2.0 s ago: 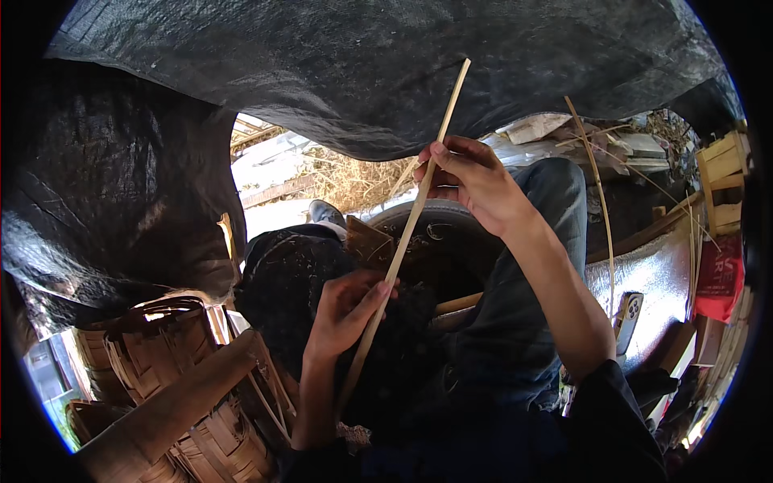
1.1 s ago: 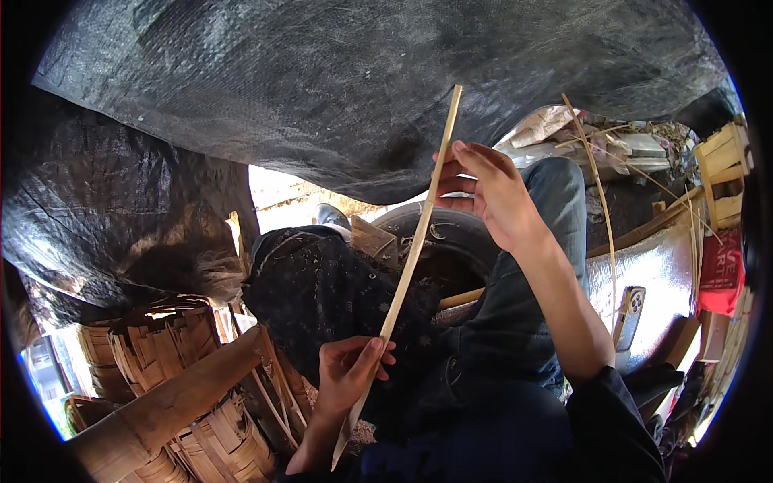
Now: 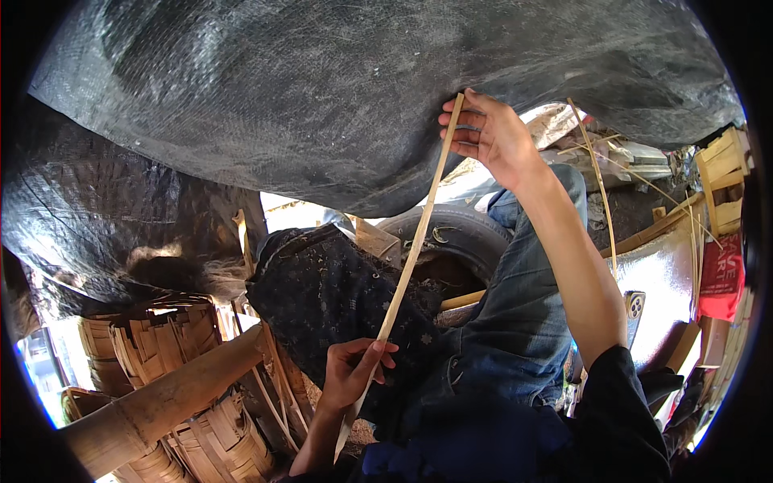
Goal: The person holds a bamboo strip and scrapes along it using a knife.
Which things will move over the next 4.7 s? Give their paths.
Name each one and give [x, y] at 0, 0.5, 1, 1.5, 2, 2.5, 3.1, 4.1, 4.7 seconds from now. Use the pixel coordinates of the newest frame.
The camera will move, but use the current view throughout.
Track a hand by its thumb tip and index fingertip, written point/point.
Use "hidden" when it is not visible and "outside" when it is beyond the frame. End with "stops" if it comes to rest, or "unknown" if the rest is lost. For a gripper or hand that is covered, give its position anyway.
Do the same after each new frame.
thin bamboo strip: [412, 261] [416, 263] [425, 270] [425, 278] [426, 280] [398, 289] [338, 313] [321, 311] [328, 315]
knife with green handle: hidden hidden hidden hidden [632, 292] [409, 44] [410, 67] [328, 220] [352, 285]
dark gray tarp: [374, 94] [374, 94] [374, 94] [374, 94] [374, 94] [454, 86] [459, 93] [447, 101] [447, 101]
left hand: [381, 342]/[394, 346] [385, 338]/[397, 344] [391, 339]/[403, 348] [397, 338]/[408, 345] [396, 346]/[406, 351] [367, 367]/[380, 369] [328, 355]/[335, 365] [310, 340]/[335, 341] [320, 339]/[342, 339]
right hand: [469, 92]/[450, 108] [477, 104]/[471, 124] [573, 364]/[572, 361] [548, 376]/[569, 355] [632, 300]/[624, 287] [417, 54]/[413, 37] [413, 78]/[412, 59] [315, 232]/[322, 237] [358, 296]/[359, 278]

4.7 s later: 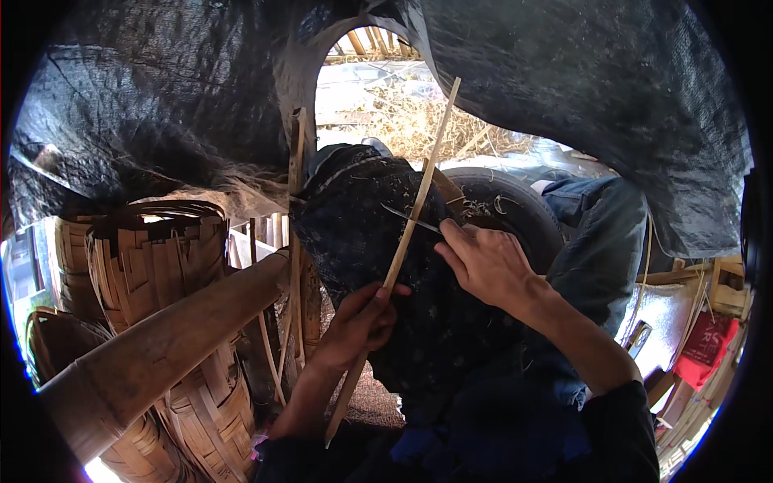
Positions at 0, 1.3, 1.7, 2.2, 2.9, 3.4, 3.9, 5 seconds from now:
thin bamboo strip: [397, 260] [391, 269] [388, 274] [385, 270] [390, 268] [390, 267] [392, 270] [398, 262]
knife with green handle: [437, 231] [418, 234] [407, 227] [396, 215] [434, 229] [437, 238] [446, 239] [442, 249]
right hand: [444, 245]/[446, 224] [439, 246]/[427, 227] [429, 235]/[420, 221] [415, 221]/[408, 206] [420, 233]/[451, 238] [432, 247]/[457, 244] [449, 250]/[468, 245] [440, 260]/[462, 259]

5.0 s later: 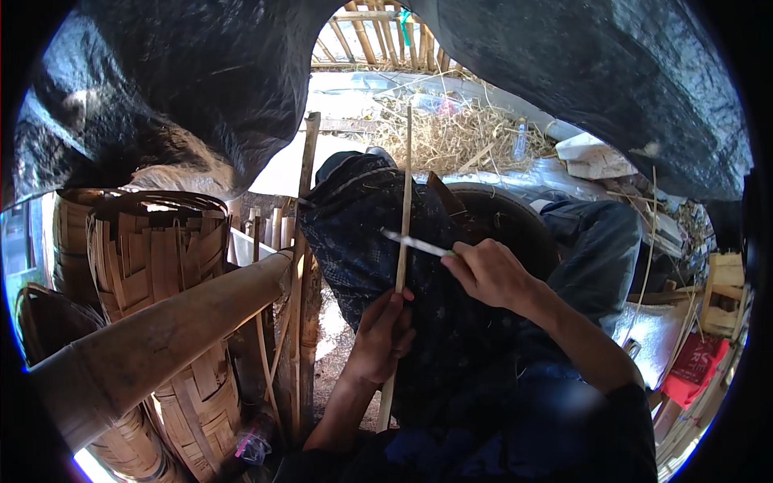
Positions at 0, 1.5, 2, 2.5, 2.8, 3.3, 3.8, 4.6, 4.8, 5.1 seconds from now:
thin bamboo strip: [402, 263] [385, 269] [386, 282] [376, 272] [387, 272] [397, 275] [387, 267] [391, 261] [392, 261] [391, 274]
knife with green handle: [444, 254] [430, 199] [417, 232] [420, 208] [429, 255] [409, 232] [383, 211] [446, 135] [431, 227] [420, 255]
left hand: [397, 295]/[409, 297] [379, 303]/[393, 302] [376, 309]/[380, 306] [374, 306]/[390, 305] [389, 298]/[391, 292] [397, 300]/[397, 296] [390, 293]/[394, 293] [394, 295]/[400, 299] [390, 290]/[401, 294] [387, 293]/[400, 293]
right hand: [442, 263]/[464, 265] [436, 212]/[455, 222] [411, 247]/[437, 250] [424, 216]/[440, 228] [426, 264]/[452, 272] [402, 240]/[431, 252] [387, 220]/[419, 219] [446, 153]/[460, 167] [430, 233]/[457, 238] [422, 264]/[450, 264]

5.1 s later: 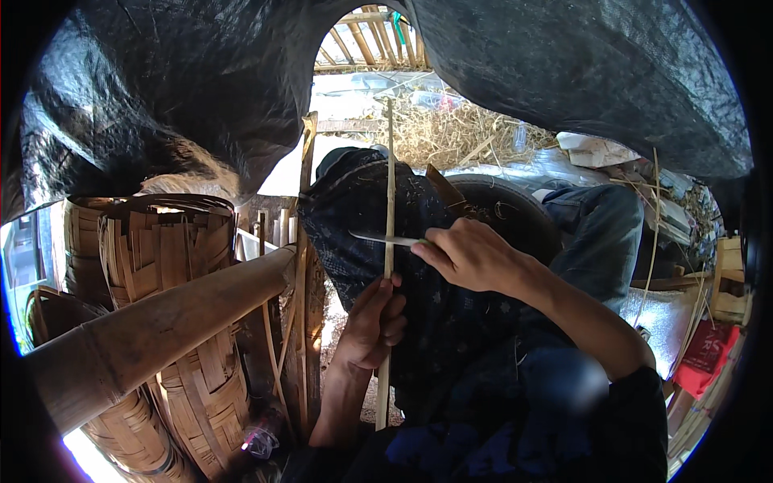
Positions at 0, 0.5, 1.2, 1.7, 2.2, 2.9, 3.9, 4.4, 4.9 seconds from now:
thin bamboo strip: [389, 262] [403, 265] [390, 257] [387, 249] [391, 252] [394, 245] [391, 256] [398, 254] [403, 259]
knife with green handle: [417, 243] [419, 215] [416, 242] [385, 188] [422, 246] [426, 217] [414, 201] [408, 157] [425, 196]
left hand: [386, 281]/[398, 281] [401, 278]/[411, 281] [386, 276]/[394, 276] [383, 274]/[391, 272] [384, 272]/[391, 269] [392, 265]/[400, 266] [391, 287]/[396, 291] [392, 286]/[400, 291] [405, 285]/[421, 281]
right hand: [418, 251]/[447, 252] [420, 225]/[443, 227] [413, 252]/[445, 256] [388, 198]/[413, 202] [421, 253]/[449, 257] [425, 220]/[447, 224] [420, 210]/[448, 215] [416, 172]/[407, 158] [439, 206]/[452, 197]

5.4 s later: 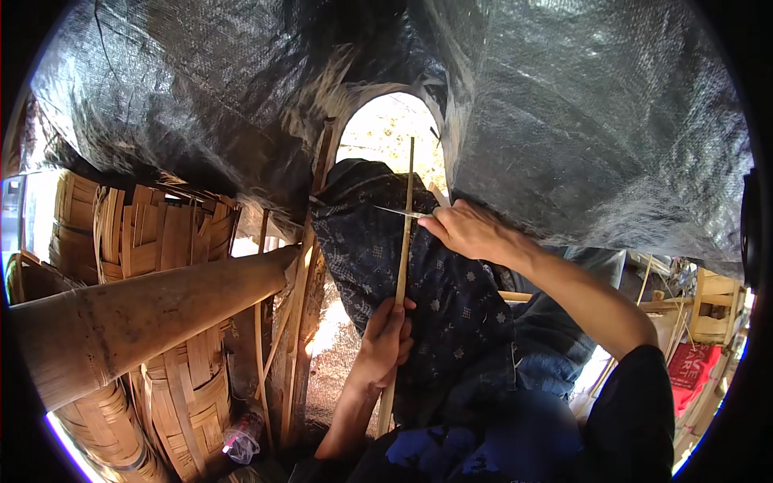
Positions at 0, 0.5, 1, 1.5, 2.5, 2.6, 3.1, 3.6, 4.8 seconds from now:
thin bamboo strip: [402, 280] [394, 282] [389, 273] [384, 274] [382, 261] [383, 259] [384, 267] [380, 259] [388, 274]
knife with green handle: [423, 216] [416, 222] [413, 177] [418, 261] [420, 258] [417, 258] [414, 234] [405, 216] [406, 252]
left hand: [400, 308]/[413, 306] [393, 309]/[405, 309] [384, 302]/[394, 303] [376, 296]/[385, 292] [376, 274]/[380, 275] [375, 269]/[382, 271] [378, 290]/[408, 294] [371, 295]/[394, 305] [385, 302]/[393, 318]
right hand: [430, 226]/[448, 228] [421, 232]/[441, 235] [421, 202]/[415, 184] [422, 266]/[442, 267] [426, 265]/[438, 263] [424, 270]/[438, 266] [405, 251]/[424, 258] [409, 241]/[418, 230] [408, 262]/[436, 268]

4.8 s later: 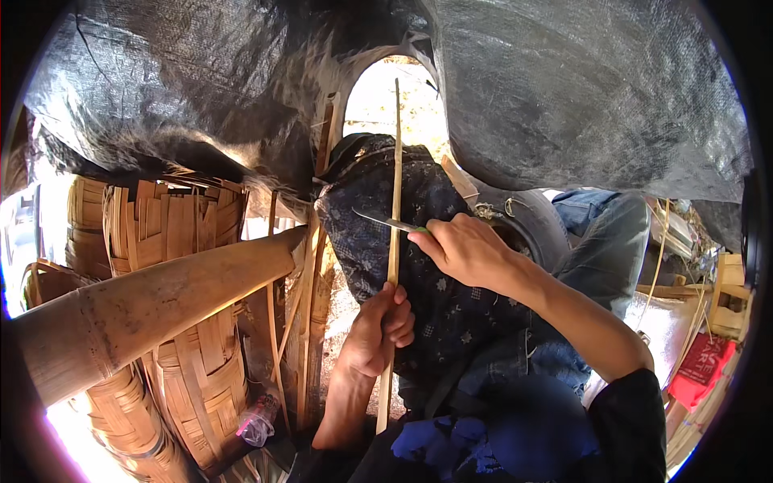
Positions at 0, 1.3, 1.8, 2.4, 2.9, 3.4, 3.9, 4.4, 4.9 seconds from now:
thin bamboo strip: [394, 254] [395, 254] [389, 252] [390, 255] [392, 254] [384, 245] [384, 249] [410, 247] [375, 243]
knife with green handle: [413, 229] [418, 210] [410, 159] [418, 227] [415, 177] [424, 228] [416, 227] [413, 167] [417, 218]
left hand: [391, 283]/[399, 300] [387, 282]/[400, 296] [377, 283]/[387, 297] [381, 283]/[382, 296] [386, 285]/[387, 301] [386, 273]/[404, 283] [385, 273]/[402, 284] [397, 280]/[413, 292] [373, 260]/[390, 272]
right hand: [415, 240]/[446, 245] [424, 222]/[446, 231] [413, 170]/[425, 177] [424, 242]/[445, 243] [412, 187]/[434, 195] [426, 233]/[448, 238] [415, 236]/[441, 243] [404, 191]/[421, 191] [418, 227]/[443, 231]

